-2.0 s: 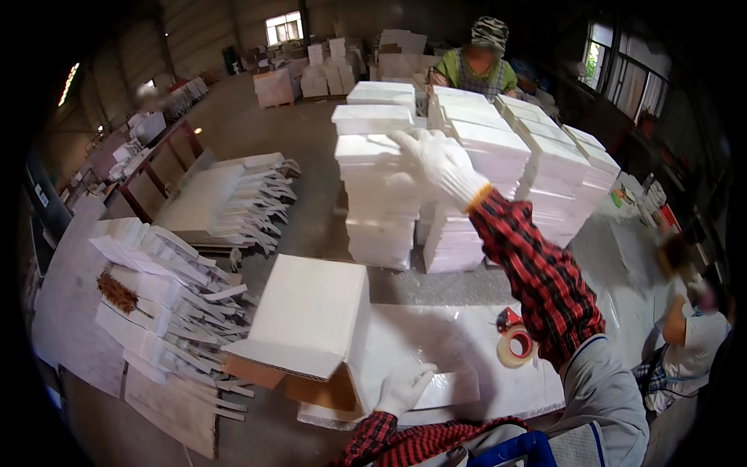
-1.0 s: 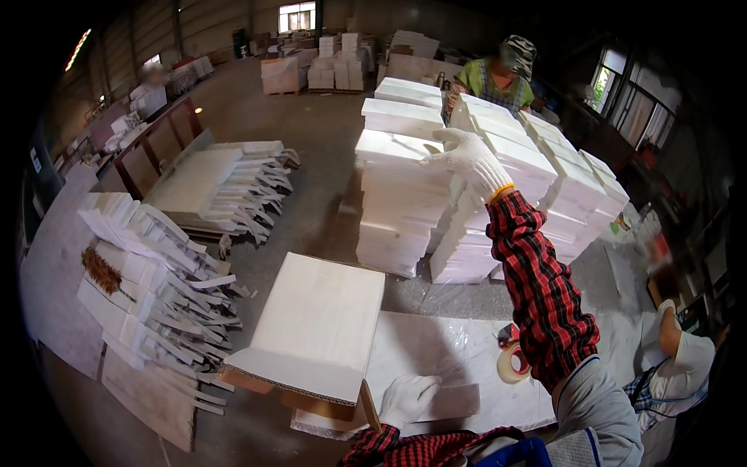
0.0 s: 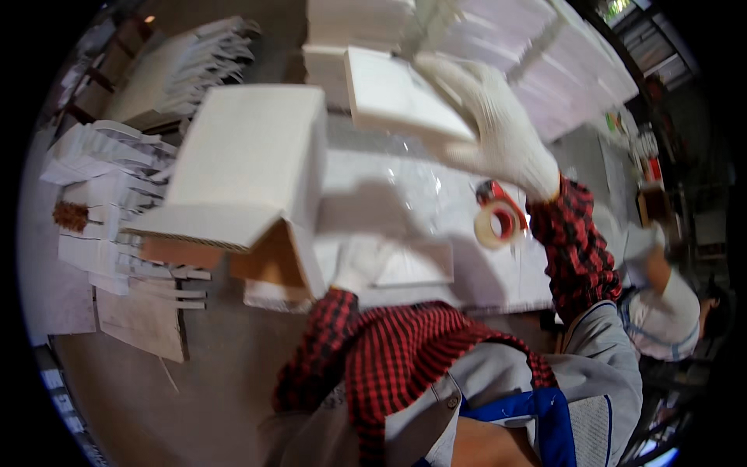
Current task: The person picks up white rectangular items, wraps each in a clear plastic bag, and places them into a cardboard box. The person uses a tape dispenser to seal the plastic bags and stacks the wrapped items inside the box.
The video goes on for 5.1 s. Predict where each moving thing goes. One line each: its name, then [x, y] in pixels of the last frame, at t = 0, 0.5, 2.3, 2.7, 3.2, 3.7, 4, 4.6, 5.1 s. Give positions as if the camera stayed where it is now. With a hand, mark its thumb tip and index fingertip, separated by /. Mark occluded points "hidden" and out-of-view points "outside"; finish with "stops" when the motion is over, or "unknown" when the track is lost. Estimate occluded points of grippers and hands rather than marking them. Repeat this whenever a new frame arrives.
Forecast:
white marble tile: [406, 98] [417, 270] [419, 262] stops
clear plastic sheet: [414, 193] [414, 193] [416, 206] [451, 197] [409, 292] [416, 286] [402, 280] [413, 270] [413, 270]
left hand: [402, 239]/[400, 234] [371, 211]/[392, 214] [393, 221]/[344, 190] [401, 213]/[382, 172] [356, 301]/[356, 282] [396, 298]/[403, 289] [388, 298]/[393, 290] [398, 301]/[406, 291] [402, 302]/[410, 296]
right hand: [446, 133]/[434, 63] [424, 290]/[421, 250] [432, 181]/[424, 180] [503, 204]/[505, 166] [430, 316]/[419, 309] [433, 336]/[432, 330] [416, 295]/[421, 259] [462, 231]/[463, 206] outside

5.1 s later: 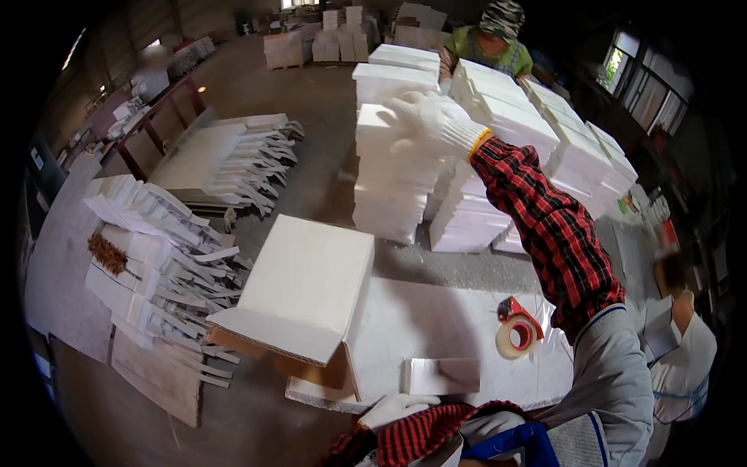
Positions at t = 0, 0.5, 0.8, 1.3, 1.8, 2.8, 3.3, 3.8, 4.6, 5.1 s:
white marble tile: [385, 117] [381, 124] [390, 126] [408, 216] [424, 374] [442, 374] [445, 372] [438, 375] [449, 375] [449, 375]
clear plastic sheet: [438, 381] [438, 381] [438, 381] [438, 381] [438, 381] [438, 381] [438, 381] [438, 381] [448, 328] [448, 324]
left hand: [427, 406]/[434, 400] [426, 405]/[435, 402] [427, 405]/[436, 402] [423, 405]/[430, 399] [419, 401]/[423, 397] [409, 373]/[390, 328] [411, 355]/[418, 345] [400, 355]/[400, 339] [434, 345]/[429, 338] [417, 329]/[415, 329]
right hand: [396, 141]/[382, 104] [372, 137]/[361, 123] [395, 144]/[374, 112] [429, 257]/[403, 197] [427, 397]/[423, 356] [497, 362]/[495, 337] [486, 364]/[479, 348] [475, 378]/[481, 365] [497, 318]/[478, 312] [483, 324]/[489, 309]

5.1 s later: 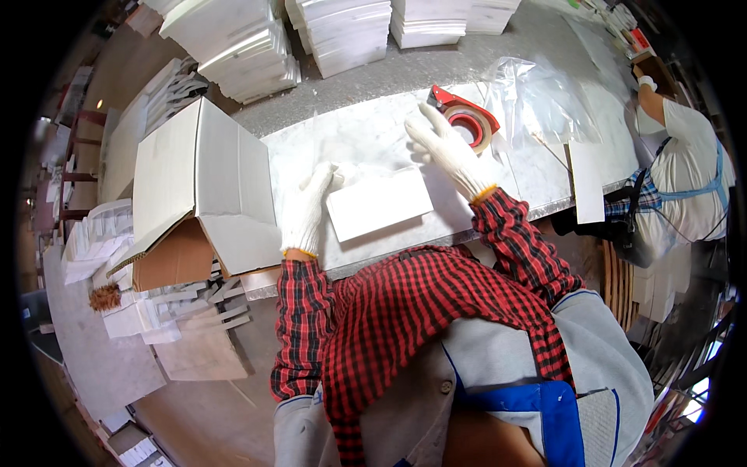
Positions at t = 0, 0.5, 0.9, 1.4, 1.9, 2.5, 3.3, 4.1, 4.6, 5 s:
white marble tile: hidden hidden hidden hidden outside [201, 7] [196, 14] [250, 73] [365, 220] [367, 216]
clear plastic sheet: [368, 146] [366, 149] [368, 154] [374, 154] [379, 171] [399, 184] [404, 188] [389, 166] [365, 156] [373, 151]
left hand: [325, 165]/[334, 167] [320, 171]/[317, 165] [329, 185]/[321, 172] [337, 188]/[344, 185] [347, 192]/[356, 191] [348, 190]/[361, 191] [345, 188]/[357, 188] [341, 190]/[349, 185] stops
right hand: [403, 129]/[416, 112] [405, 140]/[410, 108] [408, 161]/[399, 138] [408, 168]/[396, 152] [389, 112]/[382, 95] [185, 26]/[178, 24] [201, 28]/[188, 27] [243, 107]/[201, 64] [370, 232]/[342, 190] [392, 236]/[346, 183]

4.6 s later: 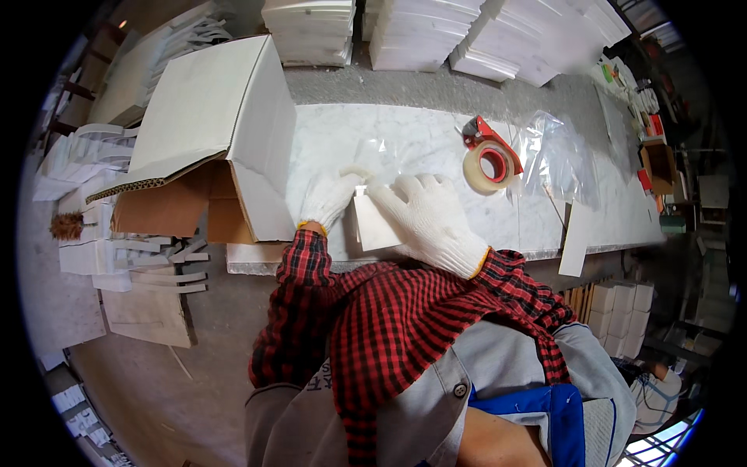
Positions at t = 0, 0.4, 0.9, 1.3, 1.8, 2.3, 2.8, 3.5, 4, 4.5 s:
white marble tile: [385, 222] [388, 218] [397, 215] [405, 212] [408, 205] stops
clear plastic sheet: [383, 158] [391, 155] [391, 155] [391, 155] [391, 155] [380, 150] [387, 146] [381, 160] [381, 220] [382, 232]
left hand: [355, 179]/[366, 177] [356, 180]/[363, 181] [361, 193]/[357, 155] [361, 236]/[384, 173] [361, 192]/[330, 169] [335, 157]/[307, 147] [351, 161]/[303, 139] [373, 169]/[339, 130] [327, 246]/[314, 213] [366, 223]/[322, 180]
right hand: [386, 235]/[376, 186] [405, 244]/[381, 180] [426, 233]/[401, 182] [428, 230]/[402, 177] [457, 183]/[446, 166] [414, 164]/[419, 155] [437, 126]/[443, 132] [458, 150]/[446, 109] [447, 258]/[436, 249] [452, 254]/[445, 249]

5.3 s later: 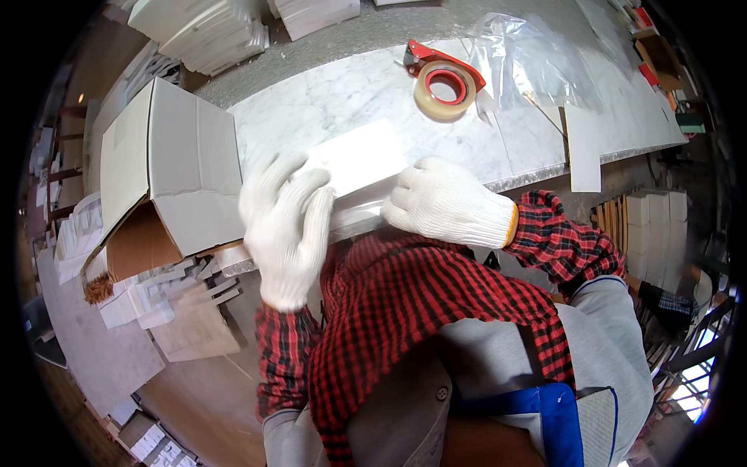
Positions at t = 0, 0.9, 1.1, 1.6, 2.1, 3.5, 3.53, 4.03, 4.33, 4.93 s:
stack of white tiles: [362, 194] hidden hidden [357, 181] [360, 195] [361, 180] [361, 180] [350, 182] [349, 181] [347, 172]
clear plastic sheet: [360, 201] [365, 192] [369, 186] [358, 172] [360, 181] [359, 157] [359, 157] hidden hidden hidden
white paper liner: [584, 149] [584, 149] [584, 149] [584, 149] [584, 149] [556, 123] [552, 121] [344, 162] [354, 199] [350, 194]
left hand: [325, 192]/[313, 174] [337, 196]/[319, 141] [344, 198]/[327, 136] [326, 187]/[327, 133] [348, 214]/[325, 132] [353, 195]/[297, 127] [348, 196]/[283, 132] [322, 164]/[311, 156] [341, 209]/[296, 170] [357, 214]/[284, 154]
right hand: [409, 213]/[411, 209] [364, 193]/[343, 139] [378, 188]/[342, 139] [375, 158]/[343, 129] [366, 194]/[344, 140] [520, 139]/[534, 116] [521, 140]/[535, 116] [356, 133]/[359, 137] [365, 179]/[381, 128] [389, 180]/[409, 110]

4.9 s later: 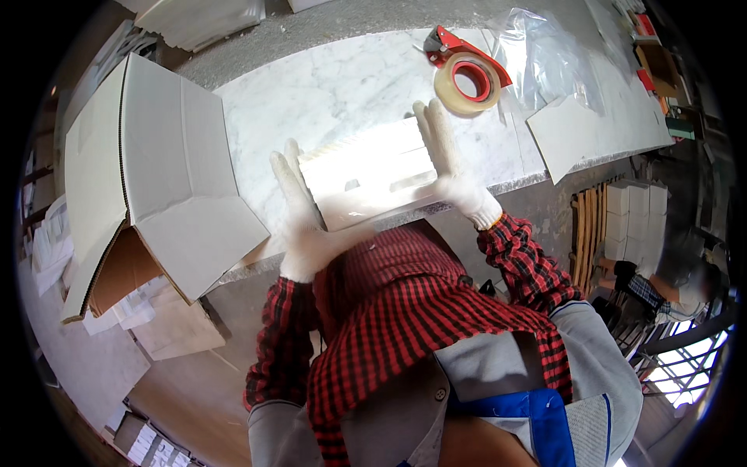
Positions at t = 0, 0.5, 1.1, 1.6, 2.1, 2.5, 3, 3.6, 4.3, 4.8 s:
white cardboard box: [152, 181] [152, 181] [152, 181] [152, 181] [159, 162] [178, 168] [177, 170] [182, 159] [179, 155] [178, 146]
stack of white tiles: [368, 173] [362, 169] [345, 197] [424, 304] [400, 328] [290, 308] [211, 203] [203, 144] [184, 166] [214, 133]
left hand: [371, 216]/[286, 148] [369, 203]/[294, 146] [365, 258]/[286, 195] [166, 327]/[109, 330] [92, 235]/[76, 207] [145, 285]/[134, 265] [145, 283]/[132, 265] [151, 258]/[123, 206] [79, 128]/[89, 97] [97, 117]/[118, 103]
right hand: [416, 184]/[428, 102] [394, 194]/[425, 84] [384, 198]/[333, 135] [441, 306]/[411, 248] [426, 343]/[404, 292] [314, 313]/[292, 270] [214, 199]/[244, 155] [163, 145]/[208, 131] [170, 186]/[191, 161] [171, 164]/[178, 171]

